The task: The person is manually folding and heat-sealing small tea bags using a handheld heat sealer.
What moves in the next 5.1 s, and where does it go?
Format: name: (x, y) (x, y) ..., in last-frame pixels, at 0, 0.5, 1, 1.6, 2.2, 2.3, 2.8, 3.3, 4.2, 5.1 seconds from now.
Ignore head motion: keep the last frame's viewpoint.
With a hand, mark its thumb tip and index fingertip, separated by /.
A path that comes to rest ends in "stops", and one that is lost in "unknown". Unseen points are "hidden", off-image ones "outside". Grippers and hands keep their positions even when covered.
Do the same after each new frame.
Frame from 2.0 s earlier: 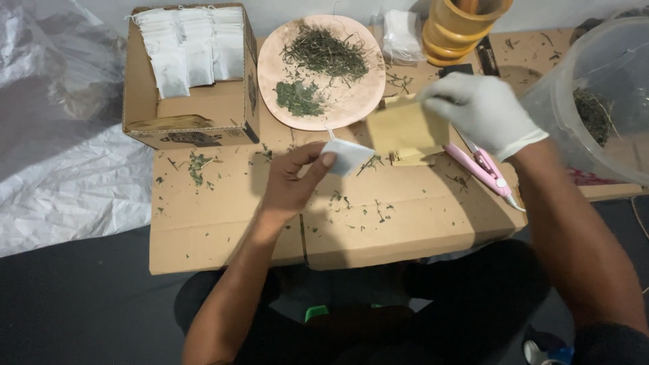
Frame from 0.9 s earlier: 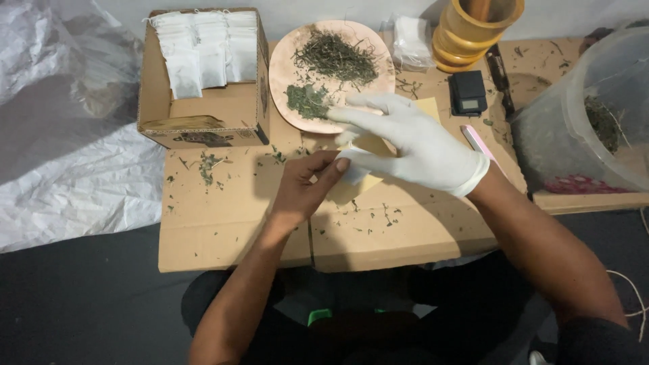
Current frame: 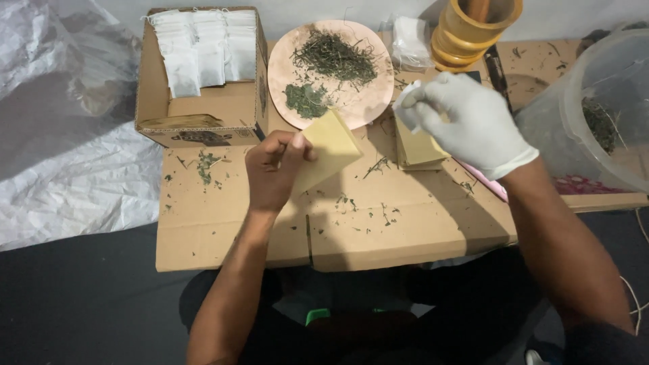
small white tea bag: (409, 107) (367, 181) hidden hidden hidden hidden (372, 156) (380, 150) (362, 130) (352, 144)
tan paper sachet: (326, 149) (334, 159) (338, 153) (335, 155) (347, 164) (346, 164) (350, 135) (358, 135) (346, 160) (338, 159)
left hand: (302, 135)/(313, 147) (323, 155)/(320, 169) (346, 159)/(335, 163) (331, 162)/(323, 172) (342, 176)/(331, 186) (344, 174)/(331, 182) (363, 156)/(364, 92) (382, 158)/(378, 87) (381, 181)/(330, 111) (366, 168)/(324, 116)
right hand: (421, 110)/(414, 108) (360, 168)/(359, 174) (345, 171)/(356, 169) (350, 157)/(367, 164) (349, 176)/(354, 162) (349, 174)/(355, 162) (362, 141)/(366, 138) (375, 139)/(377, 144) (371, 136)/(361, 119) (357, 148)/(363, 142)

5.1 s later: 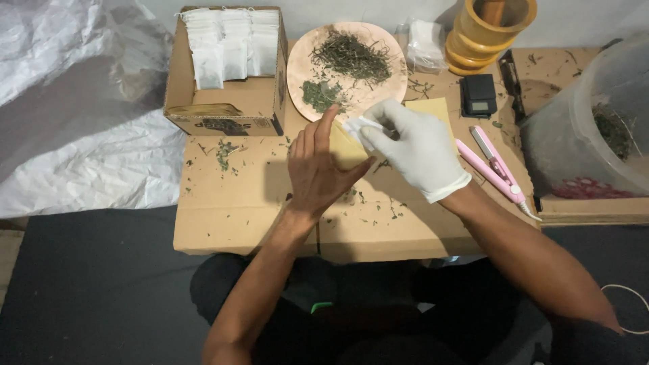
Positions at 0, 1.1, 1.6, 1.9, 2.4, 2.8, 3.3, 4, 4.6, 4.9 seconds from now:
tan paper sachet: (347, 146) (344, 146) (348, 141) (350, 157) (344, 163) (341, 155) (344, 164) (342, 166) (345, 165) (351, 169)
left hand: (374, 156)/(335, 103) (369, 144)/(345, 110) (377, 157)/(346, 108) (367, 179)/(370, 142) (361, 175)/(373, 144) (358, 174)/(366, 134) (354, 181)/(365, 136) (358, 160)/(358, 142) (351, 164)/(360, 115) (341, 150)/(342, 139)
right hand: (365, 134)/(371, 128) (345, 150)/(352, 152) (356, 147)/(344, 135) (369, 163)/(359, 158) (356, 169)/(356, 158) (355, 159)/(351, 153) (366, 168)/(364, 169) (372, 167)/(358, 142) (364, 163)/(361, 150) (369, 158)/(371, 157)

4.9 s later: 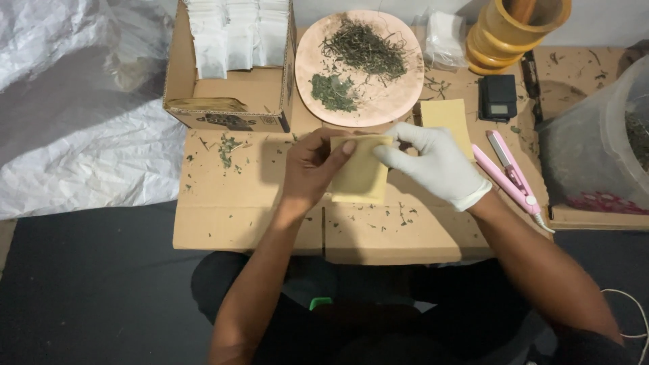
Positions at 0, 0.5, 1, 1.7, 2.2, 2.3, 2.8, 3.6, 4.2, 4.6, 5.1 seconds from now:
tan paper sachet: (360, 169) (359, 175) (364, 178) (367, 179) (374, 183) (378, 184) (382, 158) (350, 129) (353, 130) (379, 154) (379, 166)
pink handheld heat sealer: (509, 175) (509, 175) (509, 175) (509, 175) (509, 175) (509, 175) (509, 175) (508, 165) (540, 145) (464, 159) (416, 149)
left hand: (352, 149)/(352, 137) (346, 139)/(352, 130) (343, 143)/(350, 141) (350, 153)/(348, 142) (357, 165)/(360, 141) (347, 151)/(355, 141) (379, 169)/(378, 156) (345, 145)/(348, 130) (345, 144)/(350, 134) (366, 167)/(370, 153) (372, 172)/(375, 163)
right hand: (380, 158)/(382, 157) (382, 148)/(373, 121) (386, 148)/(375, 121) (382, 152)/(377, 114) (380, 149)/(378, 153) (382, 145)/(382, 152) (397, 133)/(398, 132) (487, 181)/(516, 172) (535, 171)/(557, 138) (457, 190)/(458, 149) (407, 170)/(411, 140)

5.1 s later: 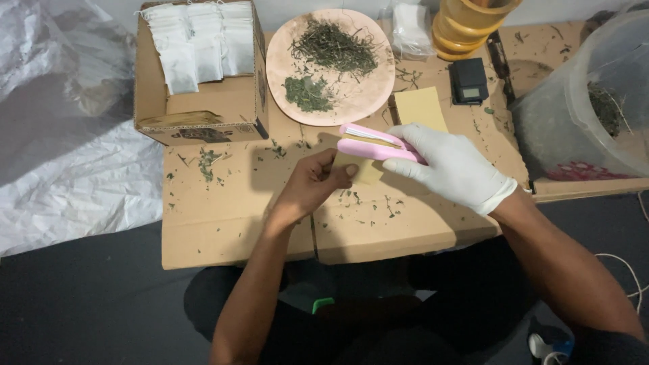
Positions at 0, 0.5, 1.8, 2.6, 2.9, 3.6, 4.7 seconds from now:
pink handheld heat sealer: (385, 147) (382, 145) (378, 163) (375, 166) (372, 166) (370, 165) (383, 168)
left hand: (353, 171)/(355, 162) (352, 170)/(355, 163) (356, 178)/(356, 145) (365, 187)/(361, 152) (364, 176)/(361, 153) (363, 177)/(361, 153) (352, 155)/(361, 153)
right hand: (386, 166)/(387, 136) (385, 164)/(385, 138) (379, 173)/(376, 149) (377, 175)/(369, 148) (378, 174)/(368, 147) (379, 176)/(368, 147) (379, 178)/(376, 157)

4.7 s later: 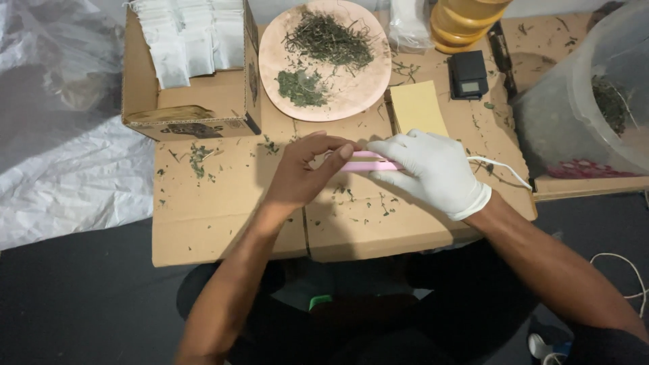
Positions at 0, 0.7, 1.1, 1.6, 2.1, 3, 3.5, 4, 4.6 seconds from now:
tan paper sachet: (362, 159) (359, 161) (360, 160) (348, 164) (342, 169) stops
pink handheld heat sealer: (377, 162) (369, 159) (369, 159) (369, 149) (360, 158) (358, 163) stops
left hand: (347, 149)/(356, 147) (348, 160)/(358, 145) (348, 161)/(358, 144) (352, 180)/(354, 132) (349, 185)/(362, 163) (351, 186)/(359, 169) (352, 194)/(362, 165) (334, 175)/(347, 147) (346, 179)/(350, 152)

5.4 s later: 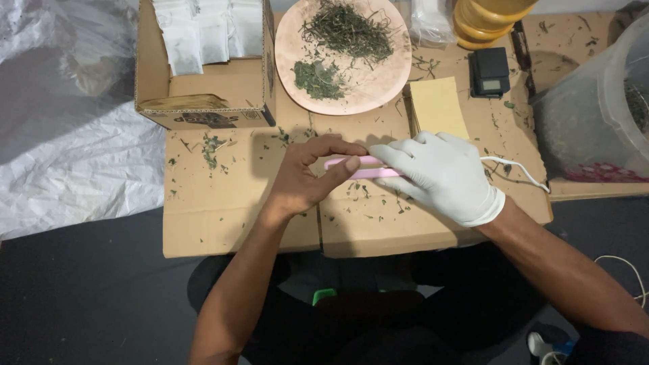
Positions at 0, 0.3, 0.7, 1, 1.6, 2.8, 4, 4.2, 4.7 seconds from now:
left hand: (355, 162)/(363, 154) (355, 162)/(363, 155) (355, 161)/(362, 155) (350, 157)/(364, 151) (331, 153)/(376, 161) (365, 174)/(371, 158) (369, 197)/(381, 166) stops

